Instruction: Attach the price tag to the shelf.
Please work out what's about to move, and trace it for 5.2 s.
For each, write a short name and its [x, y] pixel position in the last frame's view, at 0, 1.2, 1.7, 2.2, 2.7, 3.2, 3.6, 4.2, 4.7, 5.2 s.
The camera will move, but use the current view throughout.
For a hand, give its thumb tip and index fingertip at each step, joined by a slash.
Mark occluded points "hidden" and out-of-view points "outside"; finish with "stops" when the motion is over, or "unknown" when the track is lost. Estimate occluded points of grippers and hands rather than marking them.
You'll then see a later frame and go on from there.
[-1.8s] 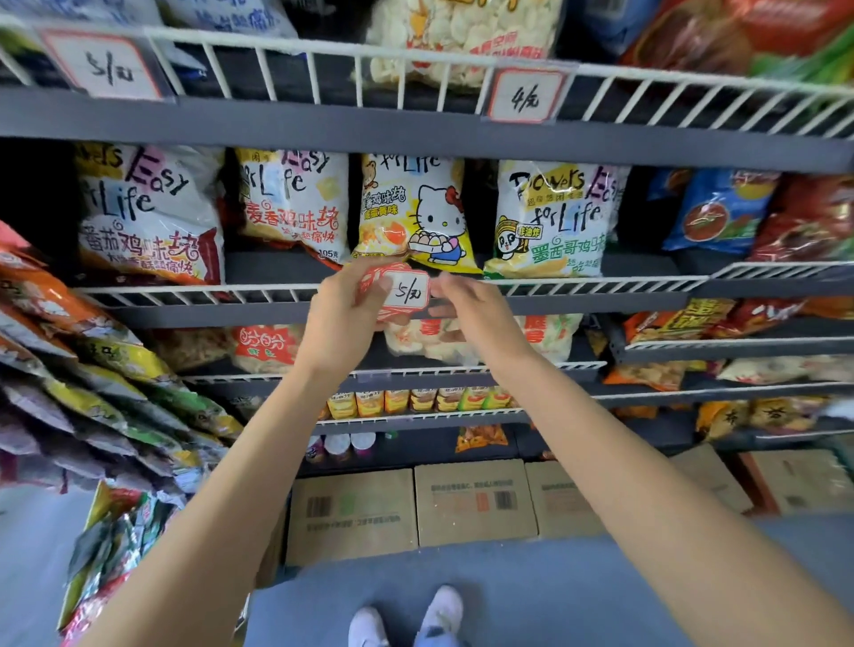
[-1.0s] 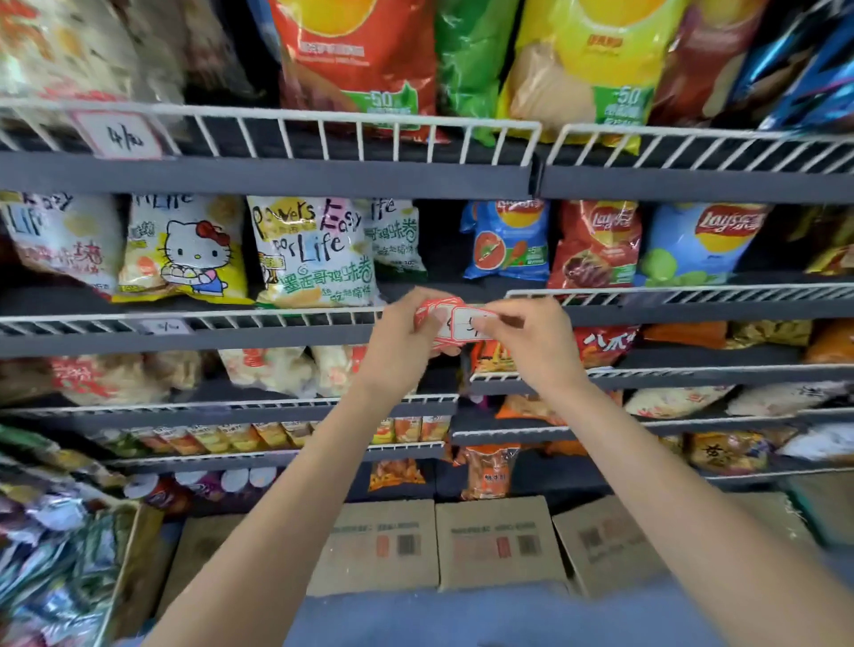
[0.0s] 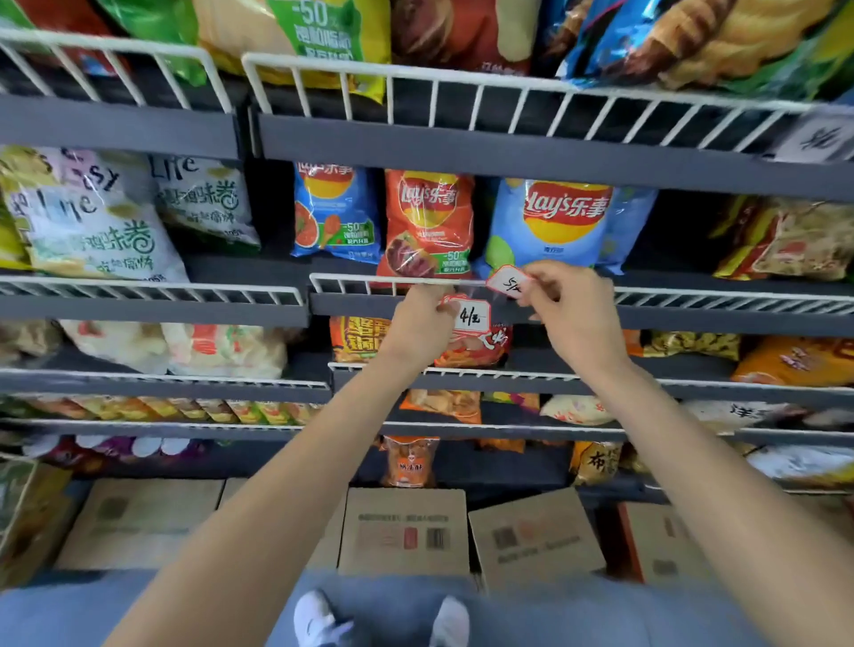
stack of red-bordered price tags: [466, 313] [455, 344] [457, 342] [455, 334] [453, 315] [454, 291] [546, 309] outside outside outside
price tag marked 5: [510, 283] [478, 297] [475, 296] [472, 295] [471, 292] [489, 293] stops
price tag marked 4: [470, 316] [459, 347] [461, 343] [458, 335] [458, 317] [459, 293] [558, 315] outside outside outside
left hand: [451, 302]/[458, 292] [447, 322]/[462, 297] [446, 320]/[459, 291] [444, 312]/[456, 285] [443, 297]/[445, 284] [439, 277]/[440, 265] [546, 293]/[550, 285] outside outside outside
right hand: [528, 279]/[515, 273] [518, 326]/[497, 301] [518, 323]/[501, 302] [515, 322]/[499, 294] [510, 323]/[495, 296] [502, 286]/[489, 278] [569, 303]/[571, 309] outside outside outside

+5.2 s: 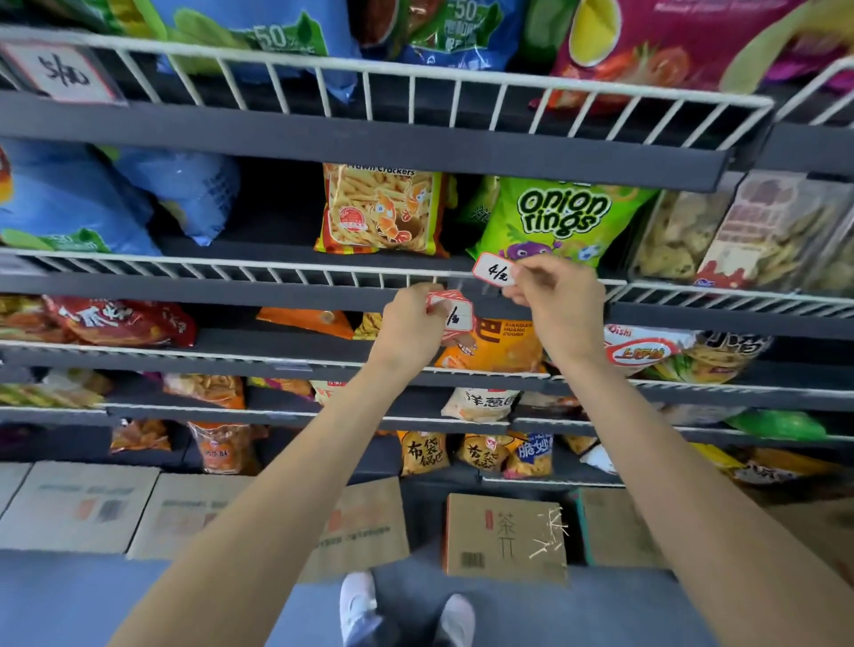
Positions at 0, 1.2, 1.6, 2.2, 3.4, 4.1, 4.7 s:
stack of red-bordered price tags: [452, 312] [450, 339] [454, 340] [449, 335] [450, 320] [539, 318] [829, 324]
price tag marked 4: [495, 269] [471, 291] [474, 292] [470, 290] [474, 287] [544, 296] [625, 306]
price tag marked 10: [456, 315] [453, 341] [456, 343] [452, 338] [454, 322] [554, 320] outside
left hand: [442, 301]/[445, 299] [442, 319]/[446, 285] [446, 318]/[447, 285] [445, 315]/[449, 281] [449, 305]/[451, 280] [543, 299]/[565, 300] [842, 308]/[844, 303]
right hand: [516, 266]/[506, 270] [496, 313]/[486, 291] [525, 301]/[496, 287] [516, 317]/[493, 292] [502, 298]/[496, 289] [553, 316]/[564, 321] outside

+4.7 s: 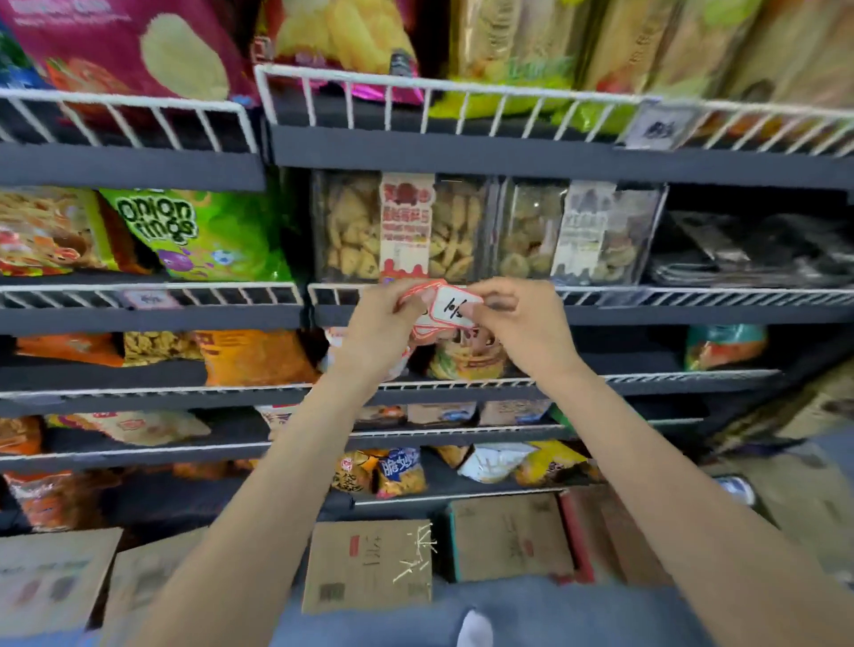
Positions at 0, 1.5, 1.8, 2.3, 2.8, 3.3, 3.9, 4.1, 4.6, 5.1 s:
stack of red-bordered price tags: [430, 307] [629, 315] [612, 328] [607, 325] [608, 324] [607, 321] [609, 322] [608, 322] [611, 323] [617, 331]
price tag marked 10: [455, 307] [665, 278] [643, 282] [622, 295] [617, 296] [614, 297] [618, 298] [618, 297] [630, 297] [637, 296]
price tag marked 8: hidden [632, 316] [615, 330] [609, 326] [610, 326] [609, 323] [612, 324] [610, 324] [614, 325] [622, 331]
left hand: [429, 290]/[444, 286] [632, 310]/[621, 302] [609, 321]/[605, 302] [607, 322]/[600, 300] [605, 316]/[601, 300] [609, 322]/[599, 296] [610, 311]/[602, 291] [611, 311]/[601, 286] [615, 312]/[600, 303] [617, 323]/[619, 318]
right hand: [464, 307]/[457, 300] [683, 273]/[668, 275] [656, 272]/[642, 267] [638, 300]/[644, 296] [655, 329]/[642, 309] [664, 328]/[645, 309] [662, 336]/[647, 314] [663, 335]/[645, 310] [651, 309]/[635, 288] [648, 309]/[632, 302]

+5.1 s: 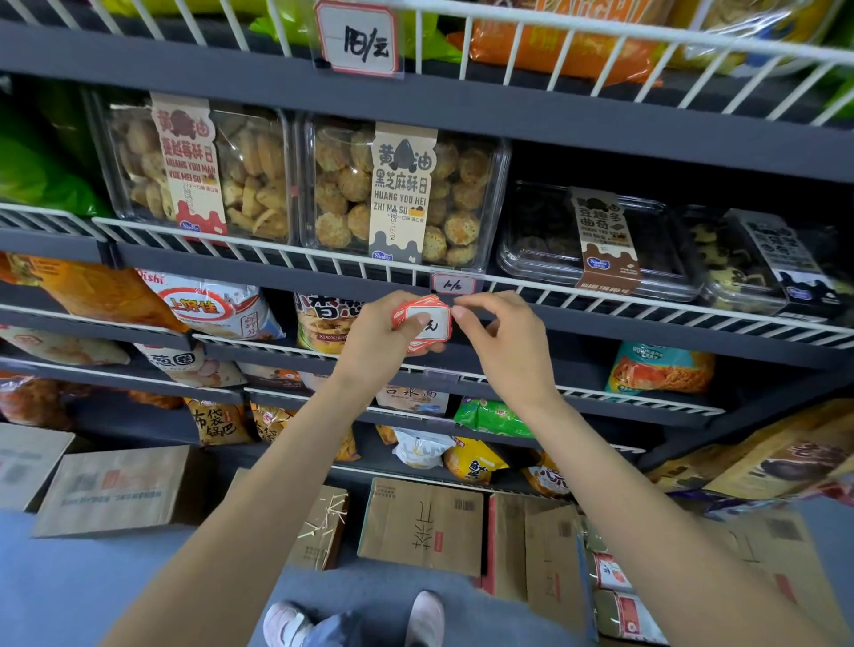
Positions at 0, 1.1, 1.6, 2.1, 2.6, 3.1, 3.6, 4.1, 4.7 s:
stack of red-bordered price tags: [424, 323] [423, 314] [423, 307] [427, 318] [427, 386] [425, 387] [428, 390] [416, 399] [418, 398]
price tag marked 8: [428, 324] [425, 317] [426, 308] [430, 321] [443, 388] [463, 374] [446, 369] [430, 373] [432, 375]
left hand: [423, 313]/[434, 308] [420, 305]/[428, 277] [414, 295]/[424, 265] [423, 310]/[428, 290] [431, 383]/[437, 377] [418, 383]/[424, 380] [423, 385]/[427, 380] [404, 396]/[421, 379] [406, 393]/[423, 376]
right hand: [457, 302]/[452, 292] [479, 309]/[474, 291] [486, 341]/[475, 286] [459, 321]/[457, 289] [450, 389]/[452, 389] [480, 377]/[472, 378] [466, 368]/[460, 359] [453, 380]/[447, 365] [469, 406]/[457, 392]

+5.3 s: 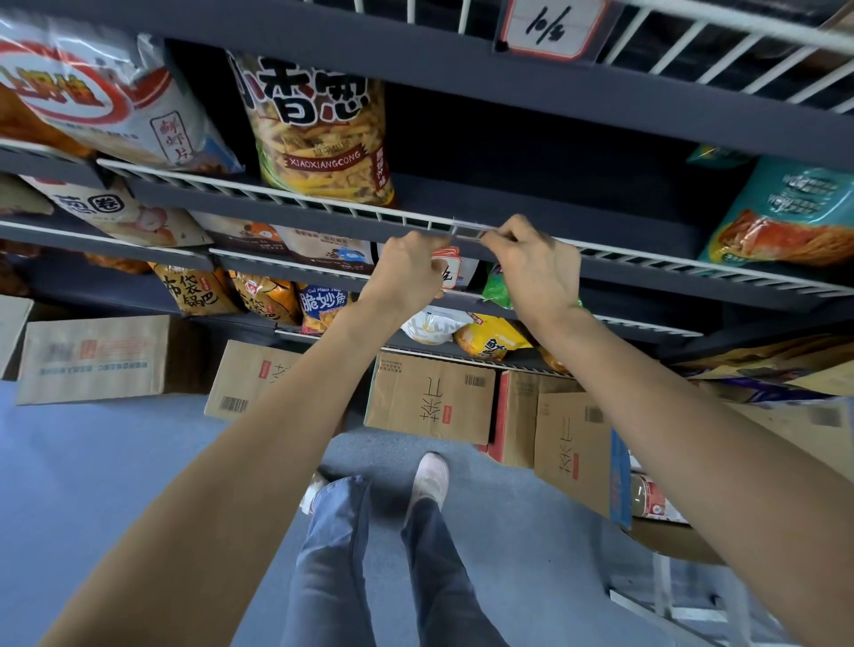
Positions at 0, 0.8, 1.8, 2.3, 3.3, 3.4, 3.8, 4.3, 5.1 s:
stack of red-bordered price tags: [447, 267] [455, 262] [320, 255] outside outside outside outside outside outside
price tag marked 8: [468, 232] [472, 233] [329, 266] [160, 306] hidden hidden hidden hidden hidden
price tag marked 7: [448, 269] [458, 265] [329, 259] outside outside outside outside outside outside
left hand: [430, 257]/[451, 233] [448, 253]/[459, 235] [318, 244]/[333, 240] outside outside outside outside outside outside
right hand: [519, 290]/[496, 251] [496, 278]/[494, 243] [329, 257]/[349, 256] outside outside outside outside outside outside

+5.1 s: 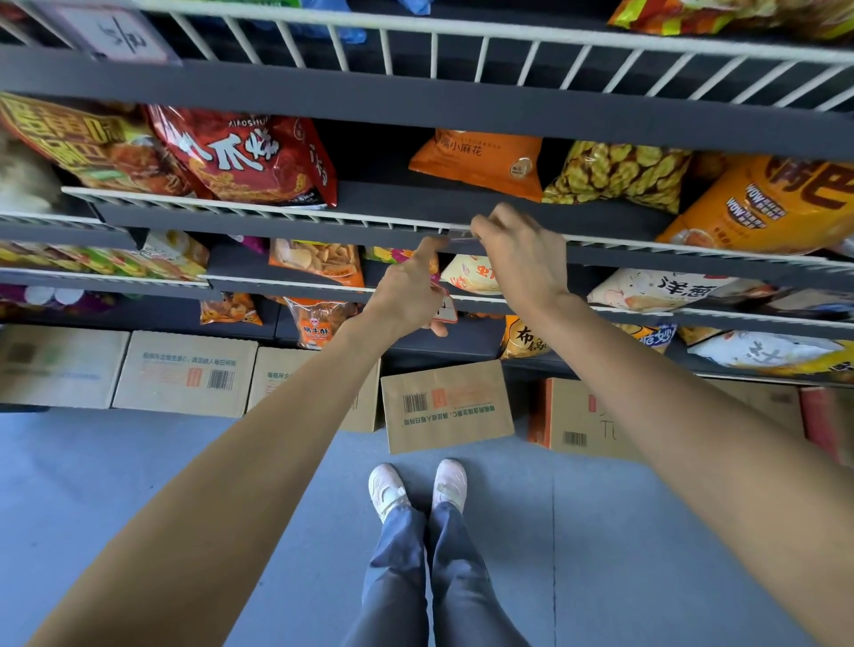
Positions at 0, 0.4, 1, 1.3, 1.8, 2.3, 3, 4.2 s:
stack of red-bordered price tags: [443, 306] [443, 306] [452, 293] [452, 293] [446, 280] [434, 274] [218, 287] outside
left hand: [439, 292]/[444, 241] [441, 289]/[446, 237] [452, 278]/[448, 229] [450, 275]/[450, 229] [435, 262]/[423, 223] [427, 258]/[430, 245] [213, 261]/[223, 262] outside
right hand: [505, 276]/[486, 250] [501, 284]/[490, 261] [504, 307]/[488, 260] [499, 299]/[485, 256] [495, 283]/[491, 244] [480, 265]/[481, 232] [226, 281]/[246, 276] outside

